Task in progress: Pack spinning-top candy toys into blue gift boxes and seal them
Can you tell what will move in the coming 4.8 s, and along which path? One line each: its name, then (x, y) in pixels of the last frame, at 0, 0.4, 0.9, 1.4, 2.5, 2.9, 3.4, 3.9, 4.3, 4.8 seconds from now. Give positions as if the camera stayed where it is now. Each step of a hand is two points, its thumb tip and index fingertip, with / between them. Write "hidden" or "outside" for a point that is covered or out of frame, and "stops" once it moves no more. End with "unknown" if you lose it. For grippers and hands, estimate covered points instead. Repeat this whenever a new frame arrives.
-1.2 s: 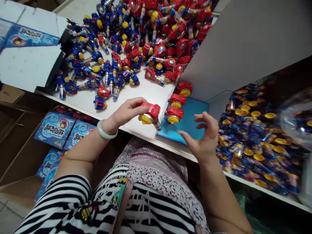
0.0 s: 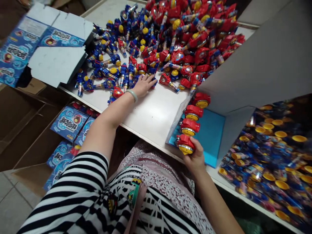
blue spinning-top candy toy: (152, 81) (159, 85) (166, 79) (297, 105) (221, 113) stops
blue spinning-top candy toy: hidden hidden hidden (134, 86) (195, 95) (300, 129) (225, 132) (217, 128) stops
blue spinning-top candy toy: hidden hidden hidden hidden hidden hidden (135, 83) (200, 80) (307, 110) (255, 123)
left hand: (150, 92)/(157, 82) (153, 83)/(158, 75) (167, 89)/(167, 75) (144, 89)/(139, 77) (183, 108)/(184, 99) (179, 100)/(179, 85) (148, 87)/(139, 86) (177, 101)/(170, 98) (245, 127)/(243, 125) (173, 75)/(170, 73)
right hand: (181, 148)/(191, 138) (212, 124)/(219, 110) (186, 92)/(190, 78) (244, 105)/(301, 89) (211, 120)/(227, 103) (243, 126)/(311, 112) (217, 136)/(228, 121) (231, 124)/(251, 104) (298, 129)/outside (247, 126)/(272, 116)

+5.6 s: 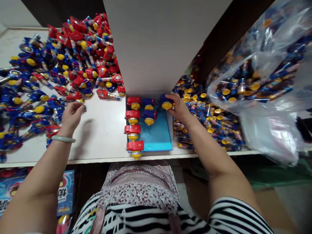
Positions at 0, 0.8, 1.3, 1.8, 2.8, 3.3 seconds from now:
blue spinning-top candy toy: (167, 102) hidden hidden hidden (156, 102) (156, 102)
blue spinning-top candy toy: (79, 104) (77, 104) (80, 111) (164, 111) (172, 117) (171, 117)
left hand: (85, 106)/(83, 104) (76, 110)/(71, 102) (76, 112)/(74, 105) (78, 99)/(80, 96) (105, 101)/(103, 100) (105, 103)/(104, 101)

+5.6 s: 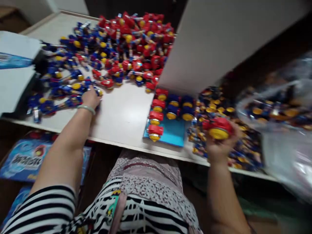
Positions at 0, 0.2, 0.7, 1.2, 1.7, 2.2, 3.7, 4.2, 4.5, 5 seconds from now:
red spinning-top candy toy: (219, 129) (200, 130) (190, 127) (192, 125) hidden hidden hidden (189, 126) stops
blue spinning-top candy toy: (97, 93) (106, 88) (141, 94) (179, 115) (187, 125) (176, 126) (173, 122) stops
blue spinning-top candy toy: (84, 120) (84, 120) (84, 120) (84, 120) (84, 120) (84, 120) (84, 120) (96, 130) (142, 153) (185, 143)
left hand: (105, 96)/(95, 90) (112, 94)/(100, 87) (146, 112)/(134, 81) (180, 124)/(179, 105) (178, 128)/(183, 119) (133, 106)/(132, 98) (112, 105)/(111, 100) (103, 139)/(102, 126) (95, 123)/(96, 107) (100, 110)/(95, 102)
right hand: (201, 133)/(225, 125) (193, 132)/(211, 126) (188, 131)/(199, 120) (187, 130)/(196, 118) (184, 134)/(197, 114) (177, 131)/(176, 119) (173, 128)/(174, 113) (121, 155)/(112, 134) (137, 167)/(148, 139) (174, 143)/(192, 139)

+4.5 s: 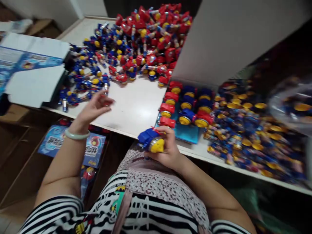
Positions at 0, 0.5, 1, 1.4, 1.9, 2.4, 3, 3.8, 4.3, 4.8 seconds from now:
blue spinning-top candy toy: (152, 141) (199, 138) (184, 132) stops
red spinning-top candy toy: (102, 101) (108, 99) (129, 95) (216, 135) (225, 141) (220, 140) (219, 140) (214, 141) (208, 139) (208, 139)
blue gift box: (184, 114) (184, 114) (184, 114) (184, 114) (184, 114) (184, 114) (184, 114) (184, 114) (184, 114) (196, 116)
left hand: (110, 111)/(112, 98) (115, 102)/(111, 95) (122, 84)/(132, 84) (227, 126)/(221, 117) (193, 121)/(200, 119) (192, 119)/(191, 113) (191, 118)/(190, 113) (191, 118)/(189, 113) (190, 72)/(192, 60) (191, 82)/(189, 88)
right hand: (146, 153)/(158, 127) (186, 137)/(207, 132) (182, 138)/(187, 124) (208, 142)/(232, 114) (214, 145)/(229, 134) (211, 144)/(225, 134) (212, 146)/(222, 134) (207, 146)/(209, 132) (256, 132)/(272, 111) (259, 98)/(233, 100)

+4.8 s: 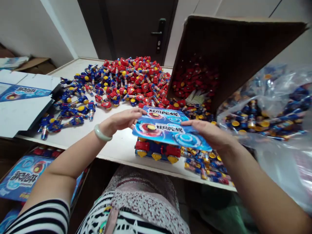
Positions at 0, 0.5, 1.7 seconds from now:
blue gift box: (163, 133) (161, 131) (160, 127)
left hand: (146, 111)/(150, 113) (145, 115)/(145, 106) (139, 135)/(143, 122)
right hand: (188, 120)/(180, 120) (180, 128)/(182, 112) (176, 141)/(174, 131)

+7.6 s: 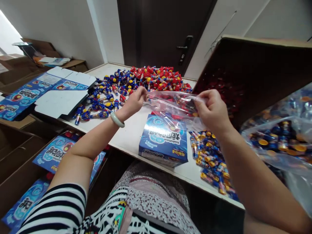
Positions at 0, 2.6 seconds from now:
clear plastic bag: (173, 109) (171, 115)
left hand: (143, 96)/(147, 96) (148, 127)/(147, 125)

